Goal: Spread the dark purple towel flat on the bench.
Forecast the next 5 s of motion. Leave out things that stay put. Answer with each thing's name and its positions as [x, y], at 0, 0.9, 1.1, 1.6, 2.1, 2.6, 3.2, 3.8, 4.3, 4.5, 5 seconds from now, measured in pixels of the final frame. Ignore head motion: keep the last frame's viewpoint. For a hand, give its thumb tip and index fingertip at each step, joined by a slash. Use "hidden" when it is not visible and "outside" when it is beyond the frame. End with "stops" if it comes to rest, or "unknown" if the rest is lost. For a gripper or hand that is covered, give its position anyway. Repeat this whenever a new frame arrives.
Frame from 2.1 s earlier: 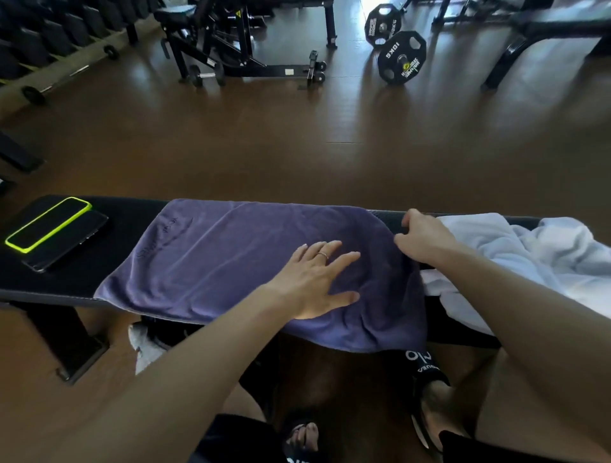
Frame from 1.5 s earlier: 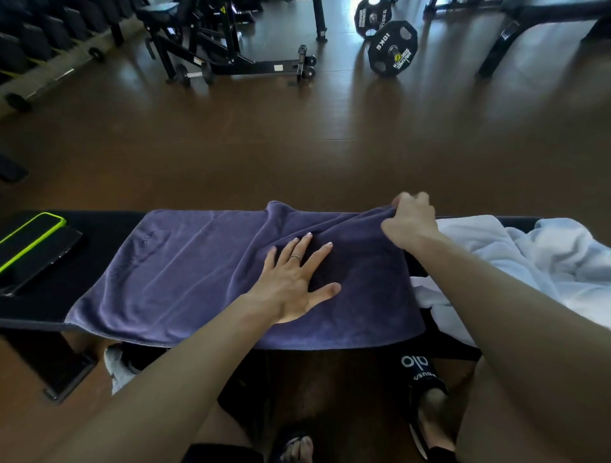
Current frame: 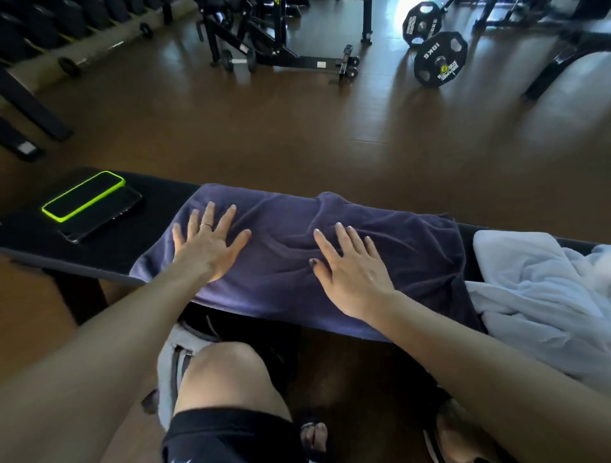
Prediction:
left hand: [247, 231]/[232, 206] [213, 232]/[201, 204] [227, 216]/[216, 190] [225, 195]/[219, 182] [302, 209]/[293, 194] [465, 324]/[464, 279] [463, 332]/[461, 276] [481, 335]/[474, 279] [450, 288]/[437, 239] [461, 313]/[454, 255] [472, 345]/[463, 271]
right hand: [314, 258]/[317, 226] [254, 231]/[258, 204] [253, 233]/[260, 210] [265, 214]/[273, 191] [388, 221]/[394, 207] [430, 226]/[430, 213] [498, 300]/[500, 298] [471, 258]/[471, 265] [436, 221]/[439, 219] [430, 217]/[427, 206] [419, 219]/[419, 216]

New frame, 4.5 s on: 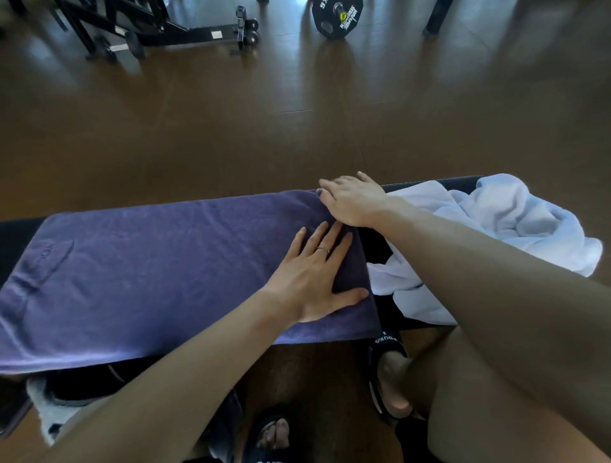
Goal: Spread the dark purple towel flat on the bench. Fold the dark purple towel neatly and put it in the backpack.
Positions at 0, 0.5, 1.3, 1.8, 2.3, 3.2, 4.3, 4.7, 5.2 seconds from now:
dark purple towel: [193, 274] [193, 274] [193, 274] [189, 275] [175, 288] [135, 280] [102, 258] [107, 236] [159, 235]
left hand: [363, 287]/[349, 227] [376, 318]/[360, 242] [387, 327]/[370, 252] [383, 335]/[367, 284] [345, 303]/[342, 304] outside outside outside outside
right hand: [324, 190]/[323, 177] [314, 195]/[319, 189] [324, 184]/[326, 184] [346, 180]/[348, 170] [333, 159]/[324, 151] [63, 192]/[57, 194] [51, 146]/[52, 135] [154, 127]/[152, 108] [244, 151]/[242, 143]

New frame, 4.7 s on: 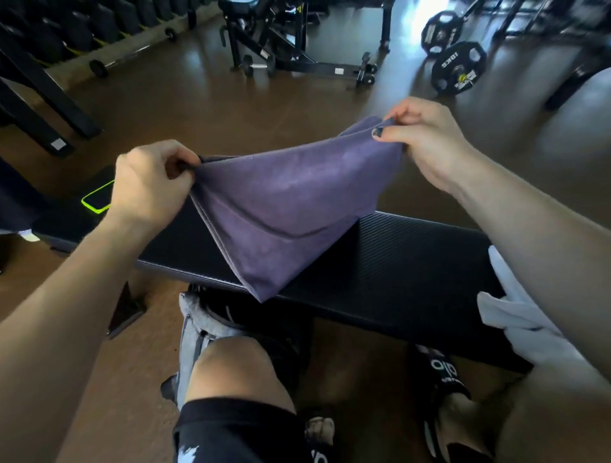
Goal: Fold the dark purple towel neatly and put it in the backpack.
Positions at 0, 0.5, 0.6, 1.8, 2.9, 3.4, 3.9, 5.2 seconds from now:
dark purple towel: [291, 205] [331, 215] [334, 216] [343, 216] [354, 200] [421, 107] [377, 249] [371, 262]
left hand: [184, 170]/[195, 158] [234, 162]/[245, 152] [238, 160]/[249, 149] [251, 160]/[259, 152] [269, 136]/[281, 125] [318, 83]/[329, 65] [281, 269]/[295, 270] [376, 237]/[370, 209]
right hand: [375, 139]/[384, 127] [425, 172]/[429, 166] [429, 176]/[429, 173] [441, 172]/[450, 176] [464, 146]/[451, 149] [545, 87]/[531, 87] [443, 299]/[440, 303] [389, 232]/[402, 211]

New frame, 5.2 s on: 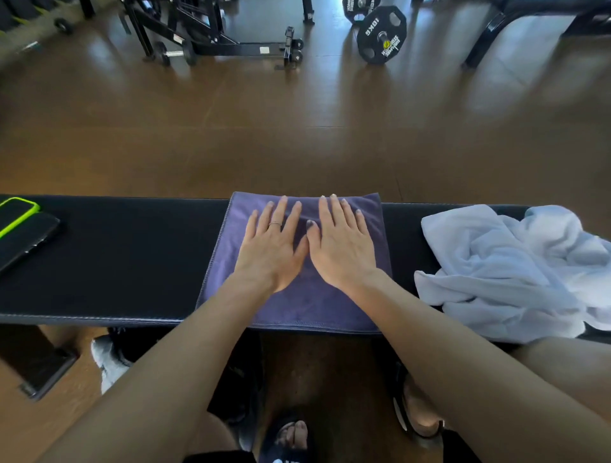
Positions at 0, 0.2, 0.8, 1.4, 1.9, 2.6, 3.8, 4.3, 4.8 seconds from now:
dark purple towel: [301, 263] [301, 263] [301, 263] [301, 263] [301, 263] [301, 261] [302, 264] [303, 260] [283, 251]
left hand: [303, 234]/[294, 203] [297, 237]/[283, 211] [307, 222]/[297, 197] [390, 340]/[377, 306] [313, 340]/[322, 306] [277, 329]/[272, 321] [344, 338]/[350, 311] [401, 331]/[407, 312] [332, 292]/[319, 309]
right hand: [316, 225]/[329, 198] [337, 228]/[352, 206] [343, 192]/[346, 199] [368, 196]/[375, 187] [366, 198]/[369, 182] [327, 330]/[333, 323] [356, 215]/[355, 205] [374, 193]/[379, 182] [374, 175]/[369, 167]

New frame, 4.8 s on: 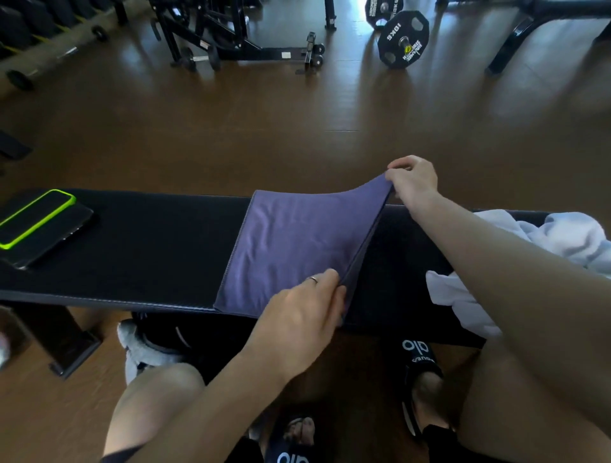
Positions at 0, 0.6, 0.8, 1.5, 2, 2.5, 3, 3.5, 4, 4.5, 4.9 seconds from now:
dark purple towel: [298, 246] [272, 253] [271, 255] [268, 256] [267, 256] [265, 262] [259, 262] [260, 264] [256, 263] [262, 263] [261, 263]
left hand: [344, 286]/[331, 302] [217, 299]/[217, 319] [214, 299]/[211, 320] [208, 306]/[208, 326] [202, 307]/[200, 326] [200, 306]/[199, 326] [190, 304]/[190, 327] [192, 308]/[193, 328] [194, 283]/[181, 290] [243, 213]/[236, 215] [237, 210]/[236, 212]
right hand: [390, 177]/[386, 169] [276, 179]/[274, 176] [275, 182]/[266, 182] [269, 184]/[262, 183] [268, 179]/[263, 177] [261, 186]/[257, 187] [260, 182]/[258, 183] [261, 185]/[259, 189] [250, 188]/[247, 182] [267, 223]/[279, 195] [261, 230]/[275, 201]

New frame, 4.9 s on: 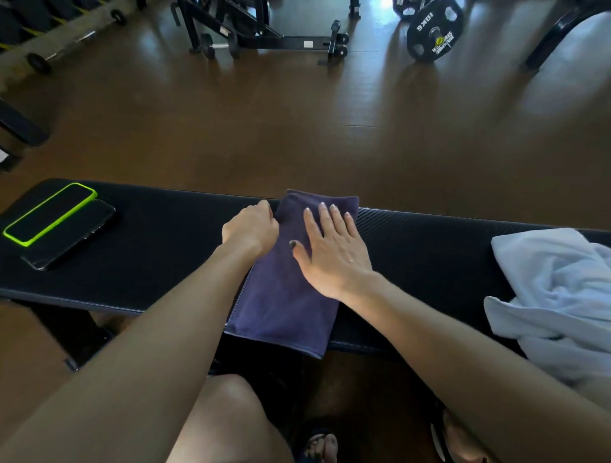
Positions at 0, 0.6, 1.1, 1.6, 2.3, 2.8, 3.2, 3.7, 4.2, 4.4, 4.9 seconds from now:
dark purple towel: [294, 274] [294, 273] [301, 269] [307, 276] [309, 275] [309, 275] [305, 274] [307, 261] [307, 248] stops
left hand: [269, 215]/[266, 216] [273, 215]/[262, 213] [268, 254]/[268, 233] [256, 268]/[261, 262] [297, 242]/[285, 213] [290, 332]/[285, 304] [271, 350]/[282, 313] [259, 305]/[264, 307] [268, 261]/[262, 268] [269, 259]/[261, 265] [270, 262]/[269, 248]
right hand: [297, 240]/[311, 206] [289, 260]/[303, 220] [279, 351]/[288, 285] [333, 346]/[306, 303] [317, 218]/[317, 197] [362, 359]/[314, 314] [334, 347]/[315, 318] [332, 301]/[353, 312] [337, 261]/[354, 273] [338, 257]/[352, 267] [342, 261]/[349, 267]

